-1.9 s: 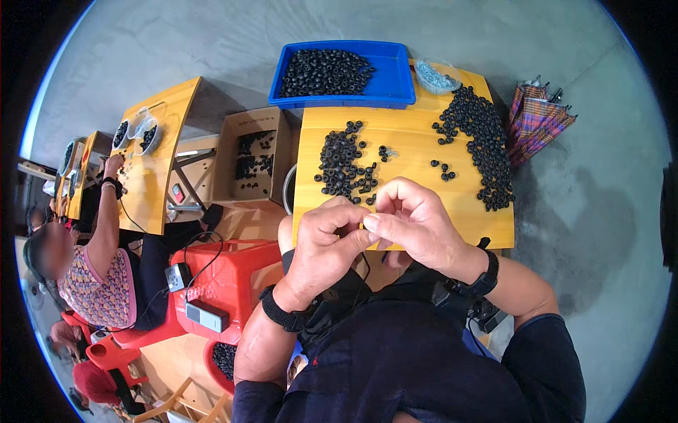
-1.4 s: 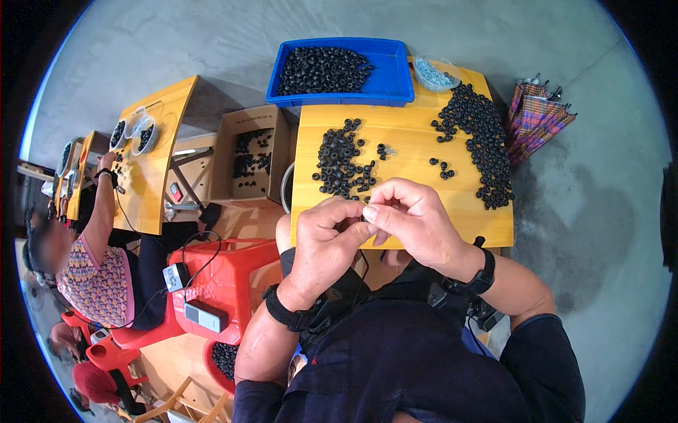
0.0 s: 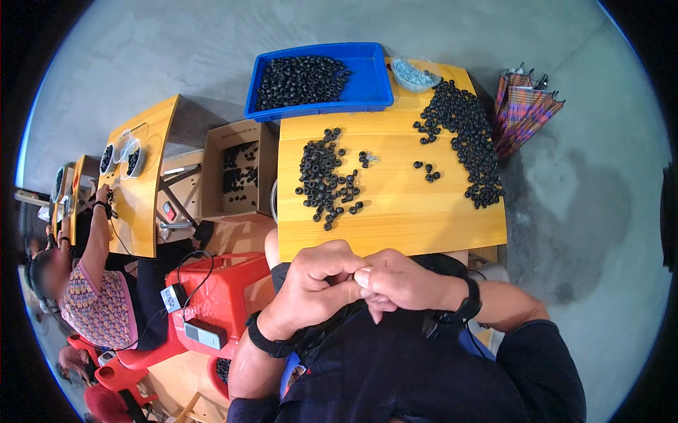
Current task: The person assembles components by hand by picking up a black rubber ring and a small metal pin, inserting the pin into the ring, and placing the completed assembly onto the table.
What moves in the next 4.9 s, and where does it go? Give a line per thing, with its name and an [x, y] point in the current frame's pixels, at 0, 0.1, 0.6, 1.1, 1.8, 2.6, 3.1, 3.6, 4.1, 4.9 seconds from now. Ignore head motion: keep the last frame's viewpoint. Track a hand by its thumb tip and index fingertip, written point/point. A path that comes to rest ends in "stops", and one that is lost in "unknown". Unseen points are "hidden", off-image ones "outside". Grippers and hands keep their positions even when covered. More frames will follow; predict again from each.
left hand: [370, 287]/[367, 277] [361, 286]/[358, 276] [351, 246]/[350, 222] [344, 241]/[344, 224] [340, 229]/[337, 216] [338, 241]/[342, 225] [344, 242]/[348, 226] stops
right hand: [353, 277]/[369, 301] [346, 270]/[362, 296] [337, 214]/[358, 250] [326, 220]/[348, 248] [333, 234]/[343, 225] [358, 218]/[349, 219] [361, 219]/[345, 219] [359, 223]/[342, 223] [357, 227]/[334, 228] [350, 226]/[336, 224]

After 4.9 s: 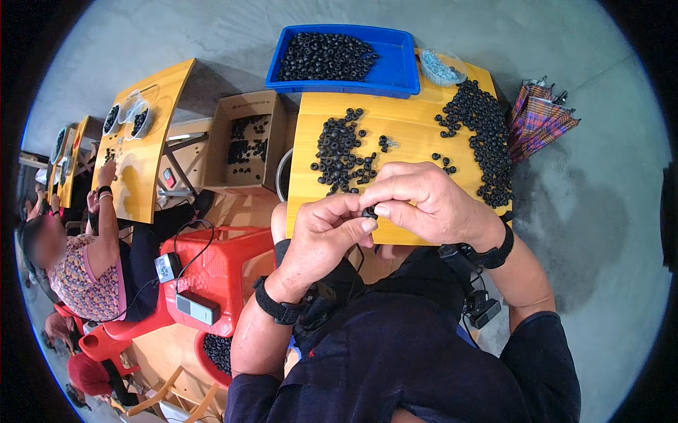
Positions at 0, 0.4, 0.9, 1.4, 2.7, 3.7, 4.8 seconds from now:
black rubber ring: [369, 214] [366, 212] [367, 219] [364, 218] [393, 241] hidden [438, 177]
left hand: [371, 221]/[376, 210] [370, 221]/[375, 207] [371, 226]/[375, 212] [372, 223]/[376, 217] [398, 248]/[404, 240] [376, 250]/[379, 230] [348, 226]/[347, 222]
right hand: [383, 208]/[369, 205] [381, 210]/[372, 207] [377, 213]/[369, 213] [375, 214]/[372, 217] [400, 232]/[398, 255] [384, 221]/[392, 242] [372, 182]/[363, 173]

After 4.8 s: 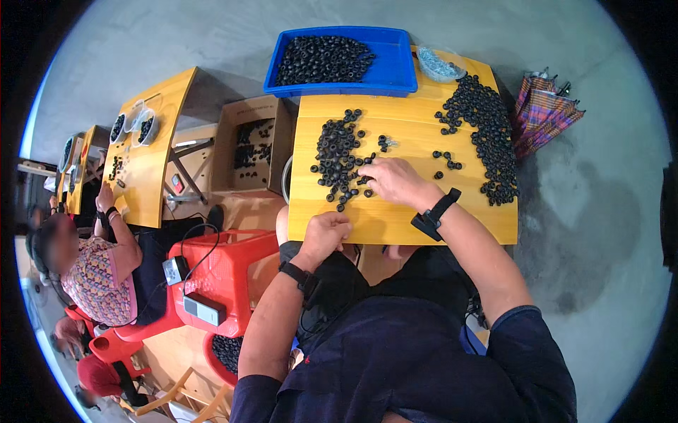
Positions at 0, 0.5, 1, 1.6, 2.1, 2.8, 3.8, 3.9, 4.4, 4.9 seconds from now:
black rubber ring: hidden hidden [368, 174] [367, 212] [354, 216] [357, 230] [361, 221] [363, 217] [368, 224] [369, 237]
small metal pin: hidden hidden hidden hidden hidden hidden [398, 157] [393, 172] [372, 221] [373, 238]
left hand: [350, 227]/[350, 224] [350, 226]/[350, 223] [351, 225]/[351, 223] [360, 220]/[362, 200] [358, 223]/[359, 214] [359, 235]/[361, 228] [363, 227]/[364, 219] [364, 224]/[365, 214] [369, 229]/[369, 220] [374, 241]/[377, 235]
right hand: [372, 182]/[364, 174] [369, 184]/[362, 175] [371, 181]/[371, 175] [376, 210]/[364, 208] [381, 184]/[377, 185] [401, 150]/[399, 149] [404, 164]/[402, 165] [400, 174]/[396, 174] [382, 224]/[375, 220] [380, 239]/[377, 235]

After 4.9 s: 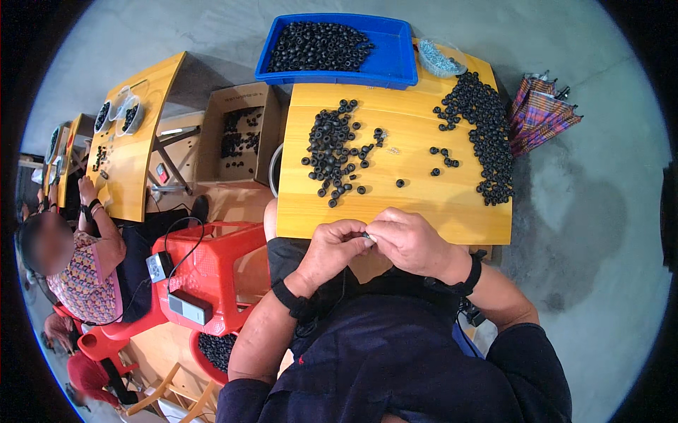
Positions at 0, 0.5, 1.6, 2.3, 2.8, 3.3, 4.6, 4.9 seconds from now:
black rubber ring: [363, 235] [367, 230] [364, 230] [360, 222] [369, 220] [373, 224] [370, 229] [369, 230]
small metal pin: [369, 237] [369, 230] [364, 229] [360, 221] [370, 219] [374, 223] hidden hidden
small black cap: hidden hidden [355, 177] [365, 172] [372, 189] [383, 218] [376, 227] [374, 229]
left hand: [369, 240]/[372, 233] [370, 236]/[374, 227] [363, 236]/[367, 228] [362, 229]/[365, 219] [370, 227]/[372, 215] [372, 232]/[376, 221] [373, 235]/[376, 225] [372, 236]/[374, 227]
right hand: [377, 238]/[373, 234] [379, 227]/[376, 223] [366, 175]/[365, 175] [363, 175]/[363, 173] [400, 182]/[394, 180] [392, 219]/[384, 215] [386, 228]/[379, 224] [383, 230]/[376, 225]

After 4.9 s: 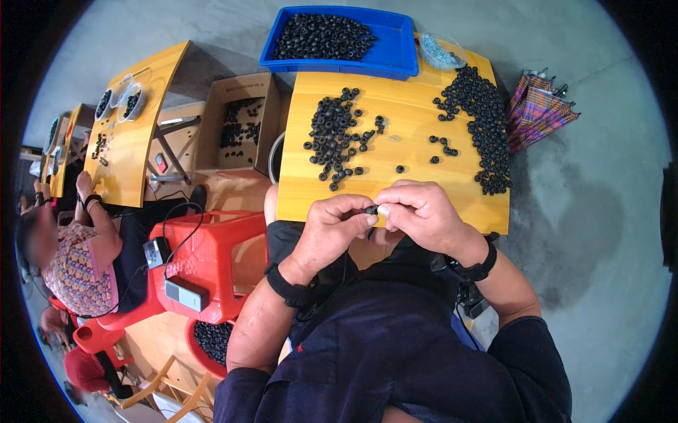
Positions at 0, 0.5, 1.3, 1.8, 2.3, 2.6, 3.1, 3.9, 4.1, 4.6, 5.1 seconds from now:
black rubber ring: [371, 210] [370, 215] [375, 212] [382, 222] [388, 218] [392, 225] [406, 189] [419, 152] [421, 145] stops
left hand: [373, 217]/[376, 208] [374, 223]/[378, 215] [381, 221]/[383, 215] [387, 231]/[386, 226] [395, 228]/[398, 223] [397, 234]/[400, 230] [393, 241]/[395, 238] [351, 227]/[348, 214] [344, 220]/[339, 207] [341, 218]/[338, 207] [348, 210]/[346, 203]
right hand: [385, 210]/[378, 205] [382, 211]/[376, 212] [386, 209]/[378, 211] [393, 222]/[387, 221] [394, 214]/[389, 235] [396, 221]/[392, 246] [389, 228]/[396, 253] [409, 174]/[421, 167] [394, 171]/[407, 161] [421, 174]/[430, 157] [403, 169]/[408, 163]

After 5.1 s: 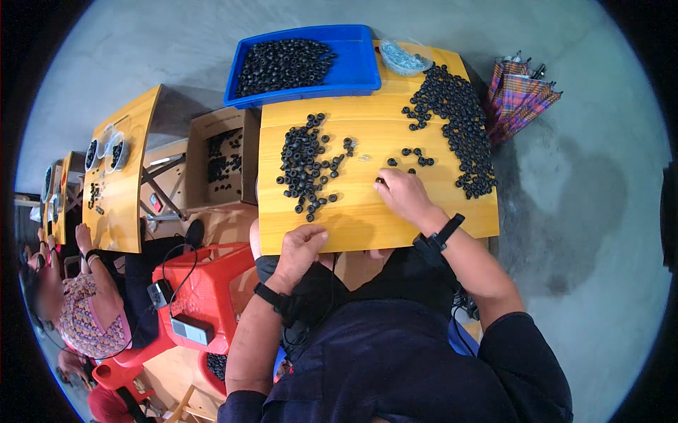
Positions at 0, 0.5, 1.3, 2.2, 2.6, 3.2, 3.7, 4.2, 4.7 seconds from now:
black rubber ring: [380, 181] [342, 241] [341, 248] [336, 231] [339, 238] [341, 257] [340, 251] [338, 244] [330, 229]
small metal pin: [364, 158] [364, 158] hidden [343, 229] [342, 239] [343, 245] [344, 249] [342, 243] [335, 228]
left hand: [328, 237]/[327, 229] [343, 243]/[348, 245] [342, 254]/[345, 253] [334, 237]/[342, 225] [336, 241]/[346, 230] [341, 257]/[351, 249] [343, 256]/[350, 247] [340, 249]/[348, 243] [333, 235]/[338, 224]
right hand: [377, 188]/[382, 181] [346, 249]/[345, 241] [366, 166]/[366, 161] [352, 229]/[345, 224] [350, 243]/[348, 239] [352, 263]/[326, 247] [330, 190]/[330, 184] [325, 191]/[329, 187] [348, 184]/[341, 185]

